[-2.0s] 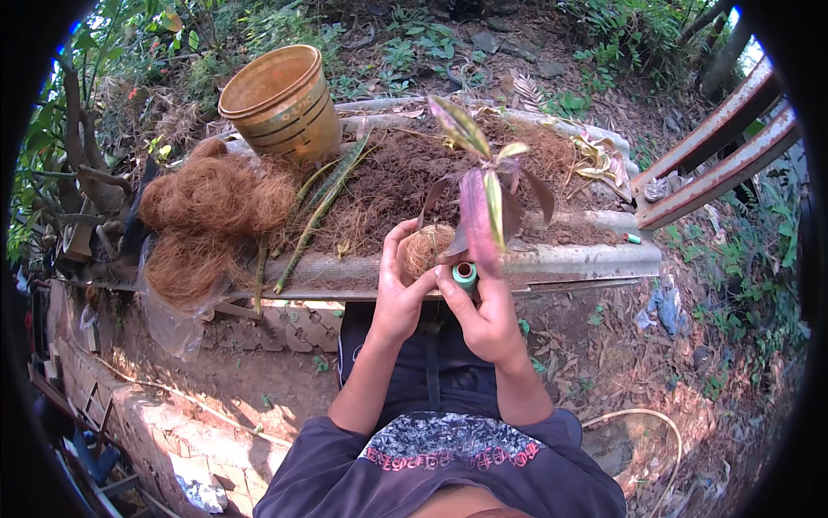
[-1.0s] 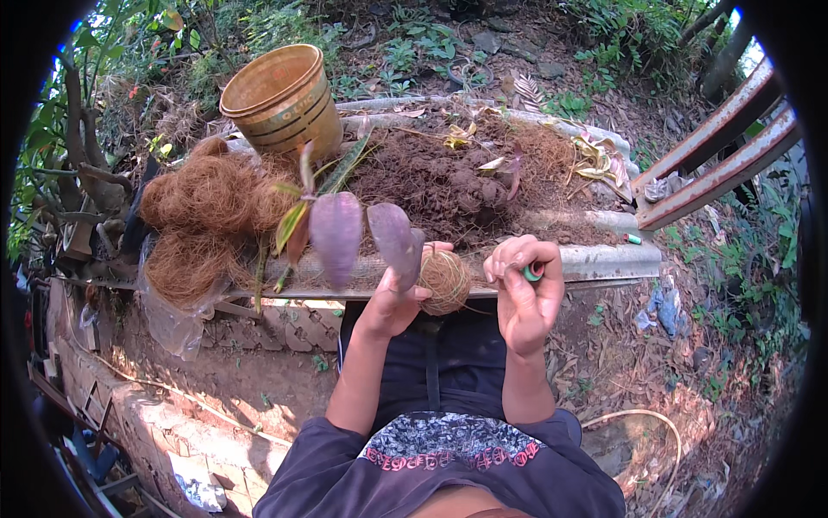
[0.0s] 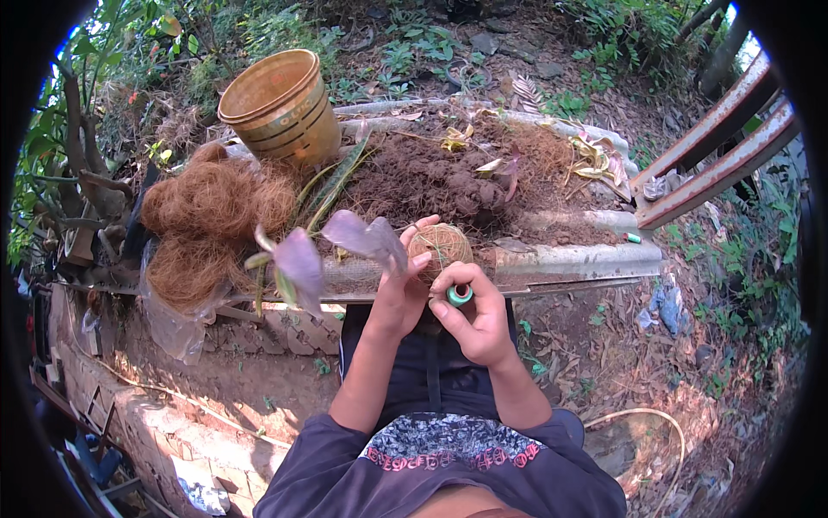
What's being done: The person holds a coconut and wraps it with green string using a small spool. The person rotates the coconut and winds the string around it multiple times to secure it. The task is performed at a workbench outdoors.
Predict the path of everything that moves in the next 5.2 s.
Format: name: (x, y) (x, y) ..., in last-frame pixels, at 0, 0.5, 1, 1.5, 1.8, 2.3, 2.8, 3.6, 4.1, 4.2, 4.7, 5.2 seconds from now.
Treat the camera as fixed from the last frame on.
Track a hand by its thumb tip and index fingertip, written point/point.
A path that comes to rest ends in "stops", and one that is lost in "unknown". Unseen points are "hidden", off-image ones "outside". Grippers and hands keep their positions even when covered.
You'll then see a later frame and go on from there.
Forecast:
coconut fiber ball with purple-leaved plant: (440, 251) (440, 257) (445, 253) (419, 237) (423, 237) (427, 250) (429, 271) (419, 238) (417, 231) (420, 232) (427, 237) (417, 236)
small spool of green string: (459, 294) (452, 303) (450, 299) (461, 309) (470, 299) (468, 289) (489, 229) (447, 300) (464, 300) (467, 296) (481, 275) (484, 280)
left hand: (432, 256)/(429, 218) (423, 250)/(434, 228) (425, 260)/(431, 226) (394, 233)/(403, 215) (397, 232)/(413, 215) (397, 254)/(420, 233) (432, 272)/(438, 243) (400, 231)/(415, 217) (393, 227)/(409, 210) (394, 227)/(411, 211) (395, 227)/(428, 212) (394, 230)/(418, 213)
right hand: (435, 306)/(437, 289) (431, 317)/(429, 301) (425, 318)/(425, 300) (434, 319)/(439, 308) (447, 307)/(454, 293) (466, 262)/(459, 250) (492, 222)/(483, 192) (422, 308)/(426, 297) (442, 310)/(444, 303) (447, 308)/(448, 301) (482, 267)/(475, 264) (495, 265)/(482, 255)

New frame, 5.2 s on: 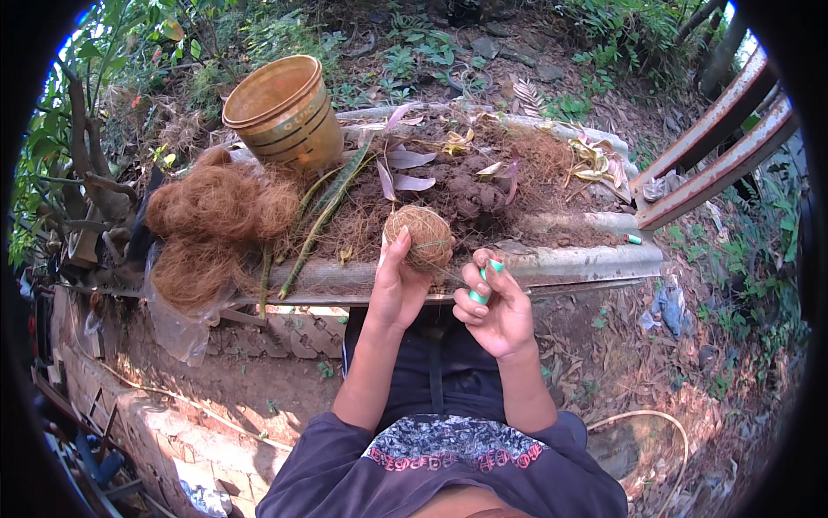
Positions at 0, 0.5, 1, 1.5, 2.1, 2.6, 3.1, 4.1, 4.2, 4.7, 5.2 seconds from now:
coconut fiber ball with purple-leaved plant: (419, 240) (431, 247) (437, 293) (436, 295) (426, 245) (419, 244) (421, 263) (426, 269) (419, 271) (417, 261) (410, 255)
small spool of green string: (485, 282) (475, 271) (480, 246) (514, 240) (461, 330) (486, 297) (474, 279) (481, 252) (476, 253) (433, 297) (415, 318)
left hand: (397, 233)/(420, 217) (422, 258)/(434, 226) (419, 322)/(446, 259) (432, 328)/(446, 267) (425, 272)/(411, 207) (399, 261)/(413, 212) (389, 271)/(424, 226) (420, 266)/(421, 236) (424, 273)/(416, 237) (416, 274)/(404, 231) (397, 257)/(383, 228)
right hand: (496, 267)/(483, 257) (478, 251)/(468, 240) (481, 237)/(458, 225) (501, 255)/(471, 213) (444, 350)/(427, 317) (480, 304)/(474, 274) (456, 278)/(460, 259) (480, 241)/(468, 240) (460, 256)/(454, 250) (410, 310)/(415, 289) (414, 327)/(403, 308)

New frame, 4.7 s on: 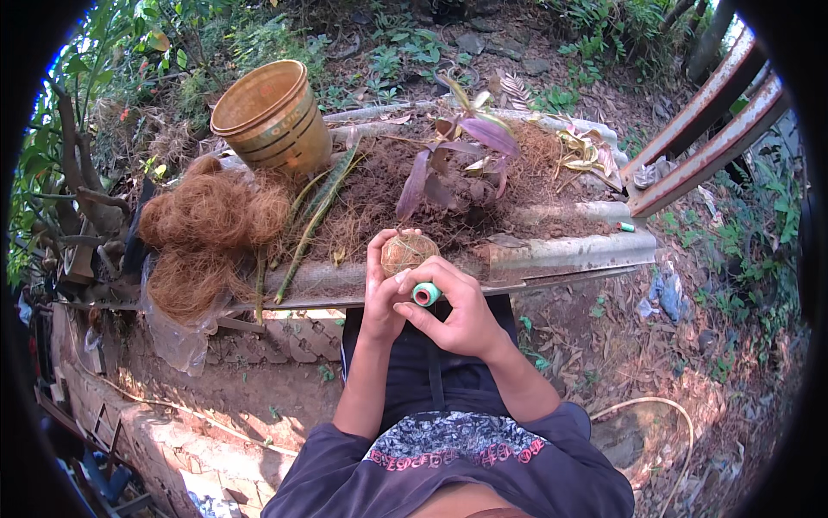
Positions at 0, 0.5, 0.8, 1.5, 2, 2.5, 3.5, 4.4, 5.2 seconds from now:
coconut fiber ball with purple-leaved plant: (409, 259) (401, 254) (398, 253) (413, 256) (405, 253) (399, 289) (408, 253) (400, 307) (409, 272)
small spool of green string: (426, 294) (410, 315) (423, 319) (441, 307) (444, 303) (445, 284) (431, 319) (456, 281) (456, 292)
left hand: (408, 272)/(394, 230) (388, 256)/(374, 228) (376, 254)/(367, 227) (402, 269)/(397, 227) (353, 264)/(399, 237) (351, 285)/(403, 253) (371, 265)/(398, 240) (370, 305)/(416, 270) (410, 270)/(398, 238)
right hand: (403, 308)/(408, 287) (409, 325)/(397, 306) (420, 328)/(405, 310) (423, 316)/(425, 300) (446, 297)/(448, 281) (455, 272)/(435, 253) (414, 339)/(403, 318) (451, 261)/(436, 255) (440, 302)/(435, 284)

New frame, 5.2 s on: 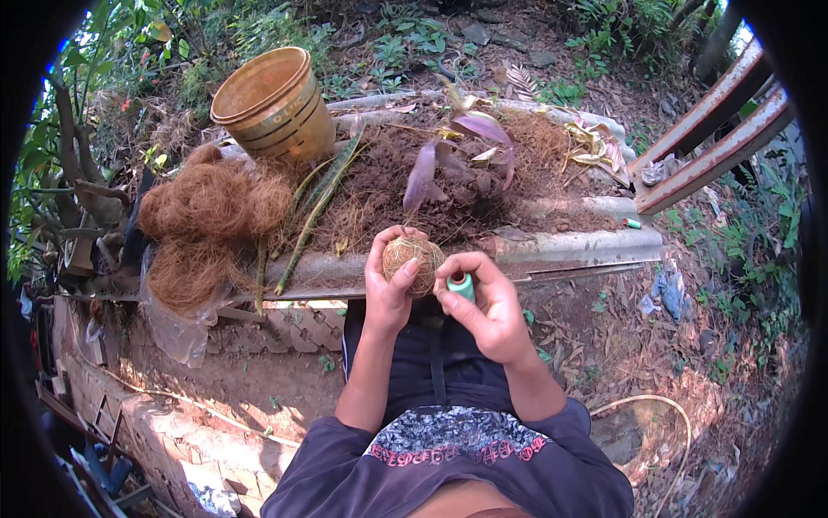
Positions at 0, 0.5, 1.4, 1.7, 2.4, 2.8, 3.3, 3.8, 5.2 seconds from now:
coconut fiber ball with purple-leaved plant: (413, 265) (402, 257) (416, 252) (407, 251) (425, 258) (420, 250) (429, 254) (420, 251) (430, 285)
small spool of green string: (461, 287) (422, 348) (455, 314) (457, 310) (473, 290) (468, 295) (468, 289) (460, 282) (475, 263)
left hand: (414, 263)/(402, 230) (390, 248)/(387, 223) (420, 268)/(400, 222) (419, 257)/(394, 222) (434, 278)/(412, 219) (432, 269)/(398, 219) (441, 271)/(407, 225) (437, 267)/(397, 221) (439, 297)/(432, 248)
right hand: (444, 297)/(439, 278) (404, 353)/(382, 339) (446, 307)/(440, 289) (452, 294)/(466, 261) (458, 279)/(461, 257) (456, 288)/(457, 267) (454, 285)/(457, 267) (440, 292)/(459, 257) (475, 249)/(454, 243)

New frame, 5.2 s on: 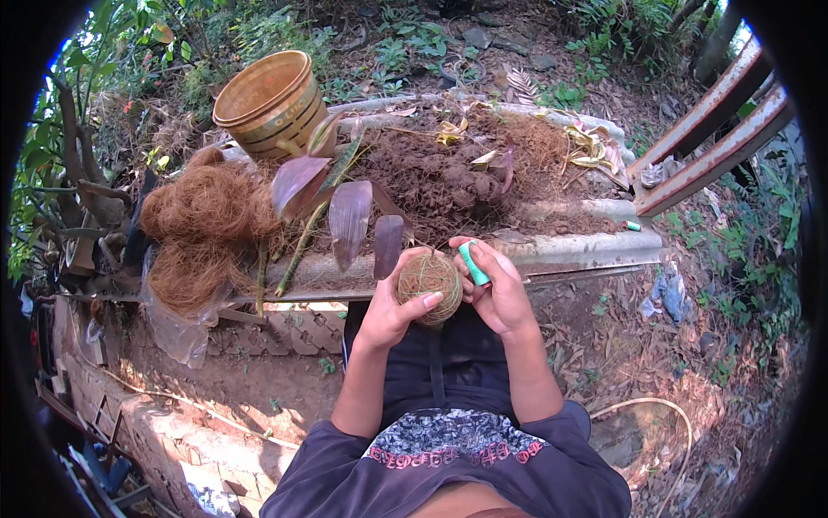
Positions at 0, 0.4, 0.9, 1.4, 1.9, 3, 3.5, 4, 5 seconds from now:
coconut fiber ball with purple-leaved plant: (430, 286) (435, 278) (436, 269) (431, 257) (422, 257) (433, 294) (421, 287) (378, 244) (430, 307)
small spool of green string: (475, 264) (483, 271) (484, 268) (485, 277) (457, 308) (462, 266) (494, 264) (445, 322) (484, 259)
left hand: (438, 298)/(432, 249) (452, 293)/(433, 238) (458, 284)/(431, 236) (455, 282)/(419, 226) (444, 282)/(404, 223) (402, 297)/(437, 255) (434, 307)/(421, 254) (378, 260)/(356, 216) (410, 317)/(431, 269)
right hand: (475, 250)/(454, 244) (473, 255)/(469, 248) (456, 259)/(460, 263) (466, 269)/(464, 259) (436, 314)/(439, 300) (459, 260)/(447, 247) (488, 256)/(481, 239) (425, 339)/(426, 332) (484, 259)/(473, 243)

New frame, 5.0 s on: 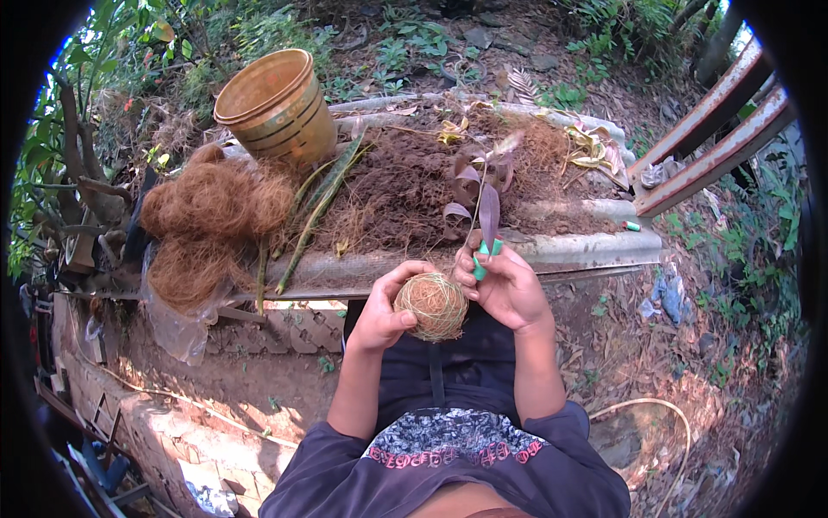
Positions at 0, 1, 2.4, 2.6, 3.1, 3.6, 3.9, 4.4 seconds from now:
coconut fiber ball with purple-leaved plant: (431, 306) (421, 257) (421, 289) (430, 292) (434, 273) (417, 254) (409, 249) (417, 273)
small spool of green string: (485, 258) (458, 306) (481, 265) (490, 259) (476, 266) (438, 322) (431, 314) (456, 280)
left hand: (411, 315)/(432, 268) (425, 265)/(409, 223) (403, 282)/(422, 255) (427, 291)/(429, 259) (444, 295)/(429, 240) (421, 269)/(405, 222) (404, 260)/(401, 223) (405, 286)/(414, 233)
right hand: (485, 258)/(475, 242) (440, 318)/(438, 297) (476, 263)/(463, 254) (474, 253)/(465, 246) (455, 279)/(458, 257) (421, 336)/(426, 320) (412, 329)/(424, 319) (455, 270)/(442, 279)

